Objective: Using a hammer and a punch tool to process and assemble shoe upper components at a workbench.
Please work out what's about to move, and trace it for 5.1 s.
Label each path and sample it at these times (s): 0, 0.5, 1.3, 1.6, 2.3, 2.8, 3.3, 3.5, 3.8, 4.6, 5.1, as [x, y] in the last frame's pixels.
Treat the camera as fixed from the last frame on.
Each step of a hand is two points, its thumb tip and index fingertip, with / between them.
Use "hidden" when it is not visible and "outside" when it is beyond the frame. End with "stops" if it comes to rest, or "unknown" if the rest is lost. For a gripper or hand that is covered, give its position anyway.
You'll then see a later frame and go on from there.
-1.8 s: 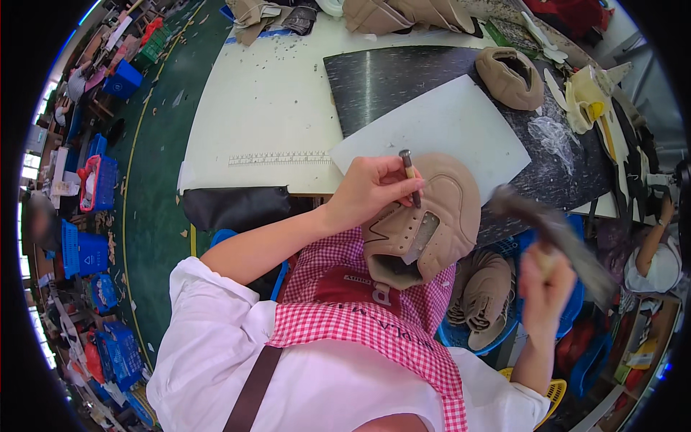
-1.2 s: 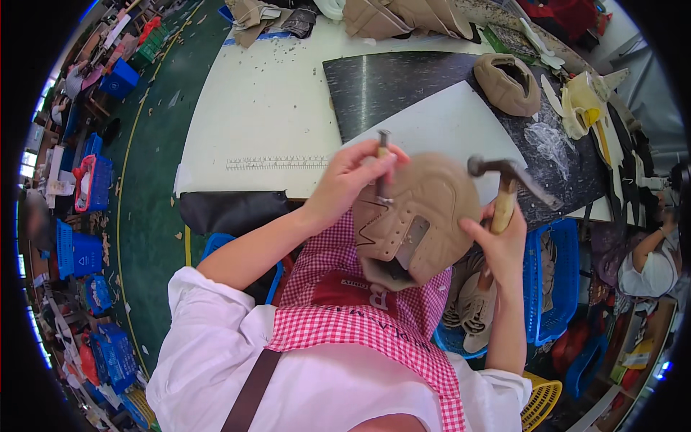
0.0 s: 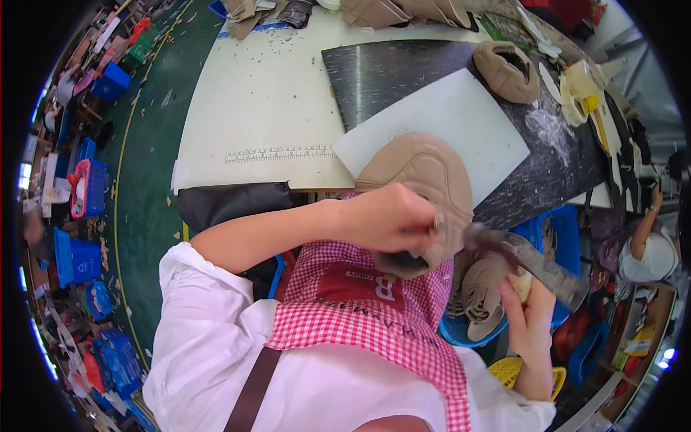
wooden-handled hammer: [523, 265] [527, 288] [534, 241] [517, 232] [438, 254] [529, 68] [536, 131] [491, 156] [473, 248] [481, 131] [627, 159]
metal hole punch: [437, 225] [447, 244] [428, 187] [438, 199] [378, 76] [354, 19] [373, 186] [381, 307] [197, 296] [407, 221] [424, 222]
tan shoe upper: [419, 197] [419, 197] [419, 197] [419, 197] [425, 200] [513, 65] stops
tan shoe upper: outside outside outside outside outside outside [429, 174] [408, 212] [269, 165] [435, 202] [432, 206]
left hand: [429, 236]/[427, 230] [430, 239]/[431, 230] [433, 196]/[435, 195] [435, 222]/[441, 208] [382, 67]/[390, 80] [354, 5]/[361, 8] [398, 273]/[407, 265] [363, 300]/[367, 292] [255, 275]/[249, 273] [410, 232]/[411, 229] [419, 232]/[417, 230]
right hand: [505, 292]/[506, 275] [518, 305]/[517, 293] [517, 268]/[523, 256] [496, 260]/[505, 238] [440, 268]/[455, 236] [533, 86]/[541, 81] [520, 144]/[518, 145] [473, 172]/[477, 167] [449, 264]/[447, 252] [459, 173]/[477, 153] [545, 189]/[550, 176]

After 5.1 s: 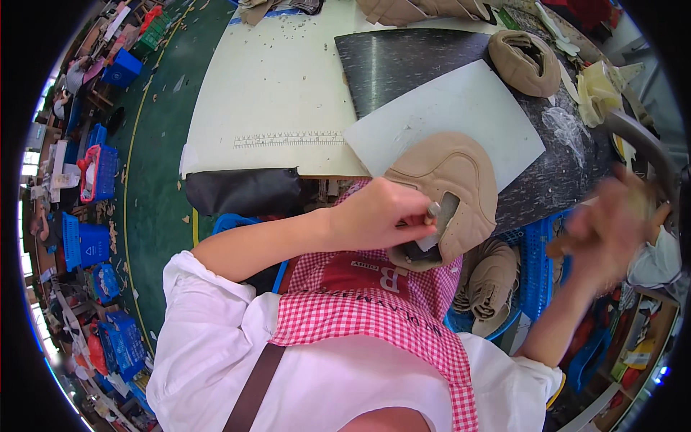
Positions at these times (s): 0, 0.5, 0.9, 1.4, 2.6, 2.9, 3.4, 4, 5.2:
wooden-handled hammer: [639, 162] [630, 266] [568, 236] [617, 226] [511, 156] [543, 178] [563, 249] [570, 244] [518, 219]
metal hole punch: [432, 214] [420, 192] [416, 179] [419, 170] [432, 206] [436, 204] [434, 193] [430, 189] [457, 168]
tan shoe upper: [445, 198] [445, 198] [445, 198] [445, 198] [435, 194] stops
left hand: [427, 224]/[425, 221] [431, 205]/[429, 203] [427, 190]/[426, 192] [434, 184]/[434, 178] [425, 185]/[430, 185] [432, 220]/[431, 213] [435, 201]/[435, 202] [438, 196]/[439, 199] [449, 189]/[444, 184]
right hand: [556, 187]/[561, 174] [588, 304]/[586, 285] [557, 267]/[563, 253] [583, 267]/[583, 250] [474, 195]/[497, 184] [531, 202]/[541, 194] [545, 277]/[553, 260] [550, 275]/[556, 261] [495, 252]/[506, 240]

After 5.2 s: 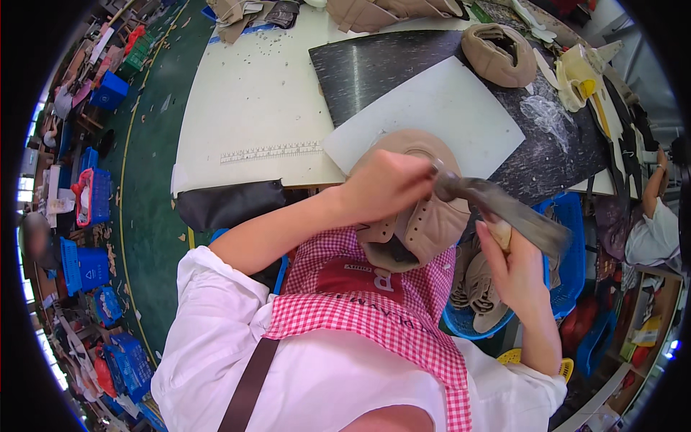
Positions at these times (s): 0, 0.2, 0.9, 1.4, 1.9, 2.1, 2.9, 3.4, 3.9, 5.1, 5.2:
wooden-handled hammer: [500, 216] [420, 263] [530, 46] [469, 139] [463, 140] [470, 151] [518, 285] [610, 329] [512, 231] [493, 207] [483, 212]
metal hole punch: [435, 171] [348, 70] [350, 10] [377, 113] [394, 204] [403, 209] [427, 231] [406, 188] [393, 168] [403, 166] [392, 163]
tan shoe upper: [412, 200] [410, 201] [500, 58] [493, 52] stops
tan shoe upper: [354, 15] [354, 15] [361, 15] [416, 203] [424, 201] [426, 201] [420, 202] stops
left hand: [428, 192]/[423, 188] [344, 60]/[358, 66] [355, 26]/[360, 34] [383, 288]/[391, 280] [403, 219]/[404, 218] [405, 221]/[404, 218] [414, 229]/[416, 219] [407, 198]/[409, 197] [403, 174]/[407, 177] [406, 178]/[404, 175] [400, 170]/[403, 171]
right hand: [479, 251]/[490, 238] [435, 273]/[446, 244] [525, 57]/[532, 62] [450, 170]/[465, 162] [456, 167]/[470, 149] [475, 168]/[486, 152] [507, 307]/[504, 282] [644, 361]/[615, 340] [496, 255]/[501, 236] [475, 229]/[480, 215] [471, 226]/[475, 214]

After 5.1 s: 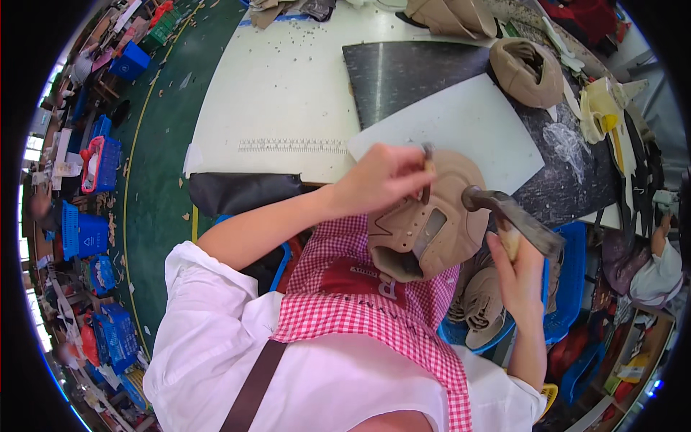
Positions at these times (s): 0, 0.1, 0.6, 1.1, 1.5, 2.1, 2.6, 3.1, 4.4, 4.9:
wooden-handled hammer: [510, 221] [499, 225] [628, 284] [520, 191] [497, 170] [531, 280] [527, 264] [520, 259] [426, 266] [551, 76]
metal hole punch: [428, 171] [418, 166] [435, 197] [395, 163] [443, 218] [436, 204] [441, 208] [440, 217] [428, 131] [431, 36]
tan shoe upper: [432, 215] [432, 215] [432, 215] [437, 205] [429, 200] [430, 204] [430, 204] [430, 204] [428, 210] [527, 76]
left hand: [430, 183]/[428, 179] [425, 174]/[427, 175] [425, 211]/[429, 199] [406, 161]/[408, 172] [437, 233]/[437, 232] [436, 231]/[437, 226] [441, 226]/[442, 217] [443, 229]/[443, 217] [428, 116]/[433, 129] [435, 24]/[438, 25]
right hand: [491, 241]/[495, 228] [486, 238]/[490, 226] [569, 292]/[571, 288] [473, 215]/[496, 209] [469, 197]/[493, 185] [503, 299]/[514, 278] [502, 290]/[507, 272] [499, 278]/[505, 262] [441, 273]/[454, 253] [552, 88]/[564, 80]

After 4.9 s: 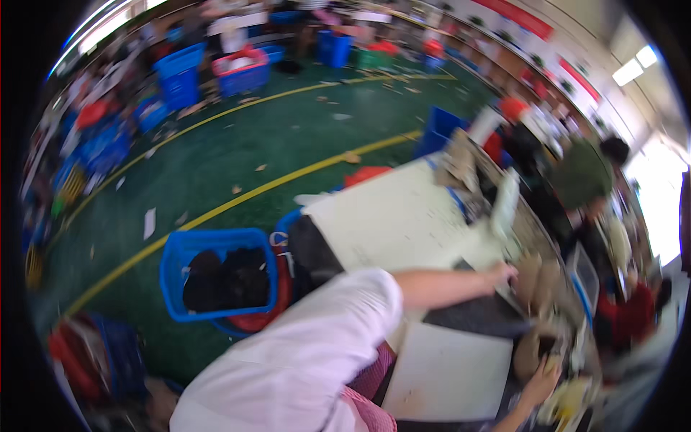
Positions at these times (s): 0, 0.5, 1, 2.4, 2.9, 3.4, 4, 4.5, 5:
wooden-handled hammer: [552, 359] hidden hidden [487, 373] [481, 364] outside outside outside outside
metal hole punch: [506, 283] [546, 279] hidden [428, 374] [417, 391] [409, 417] hidden hidden hidden
tan shoe upper: [526, 283] [539, 301] [460, 360] [438, 399] [435, 398] stops
left hand: [516, 277]/[517, 279] [551, 269]/[549, 273] [436, 386]/[440, 375] [428, 380]/[428, 385] [415, 399]/[415, 399] [398, 415]/[403, 407] [405, 404]/[415, 401] [415, 402]/[422, 397] [421, 393]/[425, 388]
right hand: [546, 367]/[558, 365] [555, 350]/[561, 352] [503, 390]/[502, 390] [467, 382]/[475, 379] [461, 374]/[473, 371] outside outside outside outside

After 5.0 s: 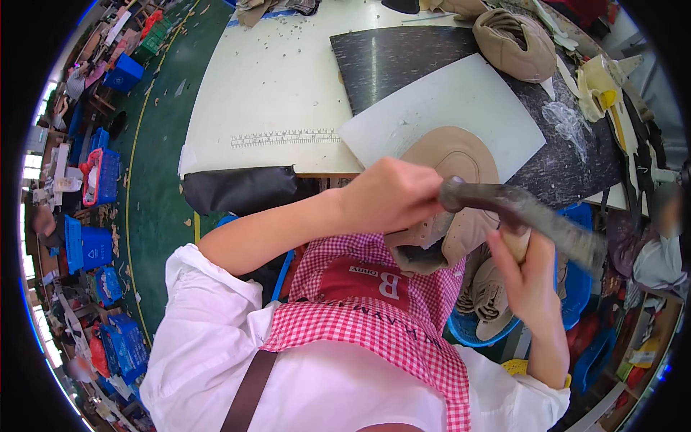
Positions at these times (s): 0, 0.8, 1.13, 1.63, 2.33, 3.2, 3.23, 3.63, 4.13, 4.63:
wooden-handled hammer: [516, 218] [528, 192] [507, 148] [635, 299] [523, 249] [625, 345] [622, 341] [645, 276] [436, 256] [535, 44]
metal hole punch: hidden [422, 153] [444, 202] [456, 207] hidden [468, 182] [469, 195] [451, 172] [408, 106] [417, 13]
tan shoe upper: [445, 197] [441, 199] [434, 184] [440, 193] [440, 193] [440, 193] [440, 193] [440, 193] [432, 183] [520, 40]
left hand: [435, 194]/[435, 186] [429, 154]/[431, 160] [441, 209]/[442, 206] [450, 226]/[449, 214] [448, 224]/[453, 212] [459, 200]/[457, 188] [457, 204]/[457, 191] [457, 181]/[455, 180] [410, 88]/[419, 105] [429, 11]/[421, 16]
right hand: [519, 250]/[526, 239] [495, 214]/[510, 209] [475, 183]/[499, 172] [604, 246]/[614, 231] [523, 286]/[541, 250] [596, 291]/[592, 280] [569, 273]/[571, 259] [609, 290]/[609, 275] [455, 263]/[468, 234] [529, 49]/[540, 50]

